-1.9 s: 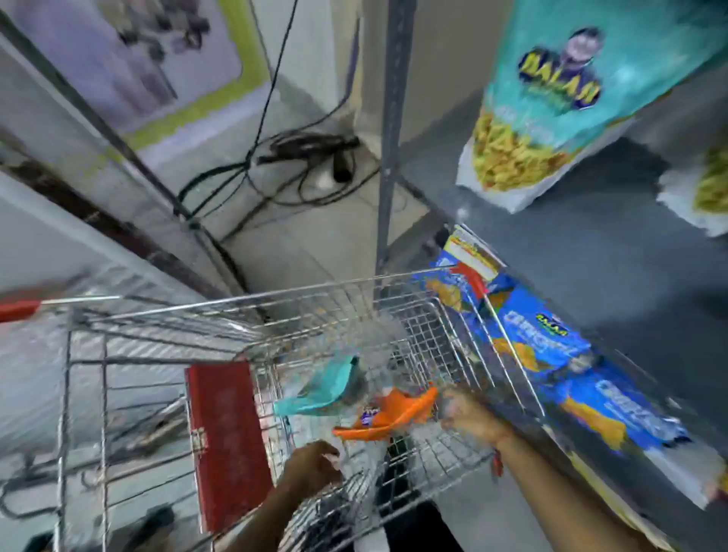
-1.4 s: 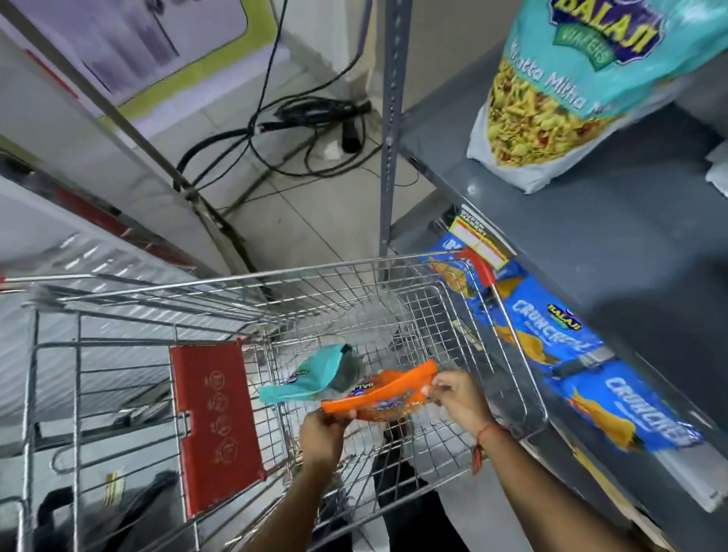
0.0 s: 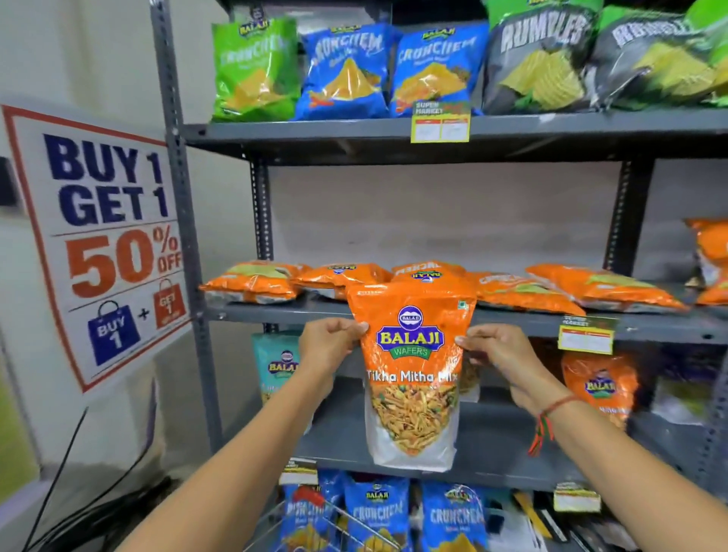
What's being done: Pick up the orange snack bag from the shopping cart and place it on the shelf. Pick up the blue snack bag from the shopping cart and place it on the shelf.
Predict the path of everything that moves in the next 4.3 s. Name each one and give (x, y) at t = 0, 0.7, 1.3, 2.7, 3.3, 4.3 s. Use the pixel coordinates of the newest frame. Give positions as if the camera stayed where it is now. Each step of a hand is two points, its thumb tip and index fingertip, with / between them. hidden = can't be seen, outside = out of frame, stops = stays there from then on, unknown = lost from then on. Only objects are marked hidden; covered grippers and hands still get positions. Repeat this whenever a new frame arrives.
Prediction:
orange Balaji Tikha Mitha Mix pouch: (412, 373) (470, 393) (474, 395) hidden hidden (475, 397)
teal Balaji Khatta Mitha Mix pouch: outside outside outside outside outside (392, 372)
left hand: (368, 322)/(364, 332) (439, 368)/(440, 374) (451, 372)/(451, 374) outside outside (352, 324)/(348, 328)
right hand: (453, 339)/(456, 344) (497, 369)/(497, 370) (500, 378)/(501, 377) outside outside (433, 330)/(428, 334)

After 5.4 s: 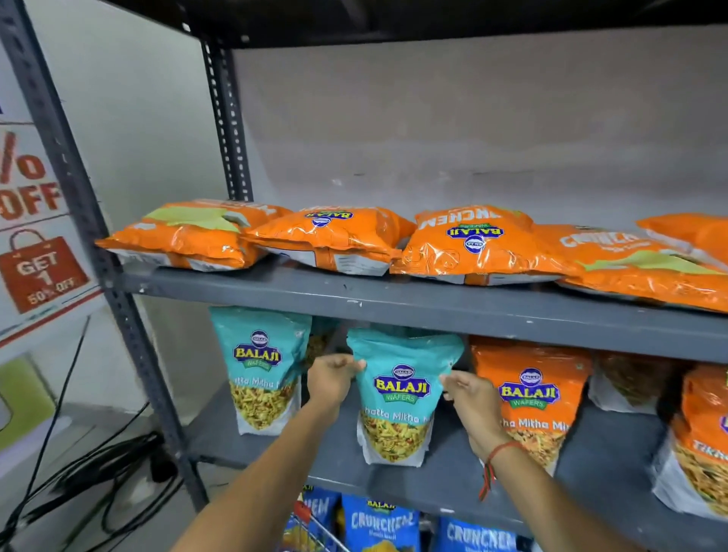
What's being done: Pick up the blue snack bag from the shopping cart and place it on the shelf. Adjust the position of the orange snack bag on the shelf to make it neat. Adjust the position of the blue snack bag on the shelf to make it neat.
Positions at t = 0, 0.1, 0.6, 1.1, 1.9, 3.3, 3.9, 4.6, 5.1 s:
orange Balaji Tikha Mitha Mix pouch: (700, 444) (700, 444) (700, 444) (700, 444) (700, 444) outside outside hidden hidden
left hand: (365, 364)/(363, 366) (369, 365)/(368, 366) (385, 454)/(367, 429) (382, 449)/(364, 432) (522, 455)/(483, 430) (697, 502)/(658, 466) (682, 497)/(647, 467) (308, 511)/(301, 502) (244, 424)/(226, 410)
right hand: (443, 375)/(437, 376) (445, 377)/(441, 377) (407, 465)/(418, 427) (404, 465)/(423, 423) (554, 464)/(570, 435) outside (710, 505)/outside (359, 551)/(359, 498) (270, 436)/(295, 402)

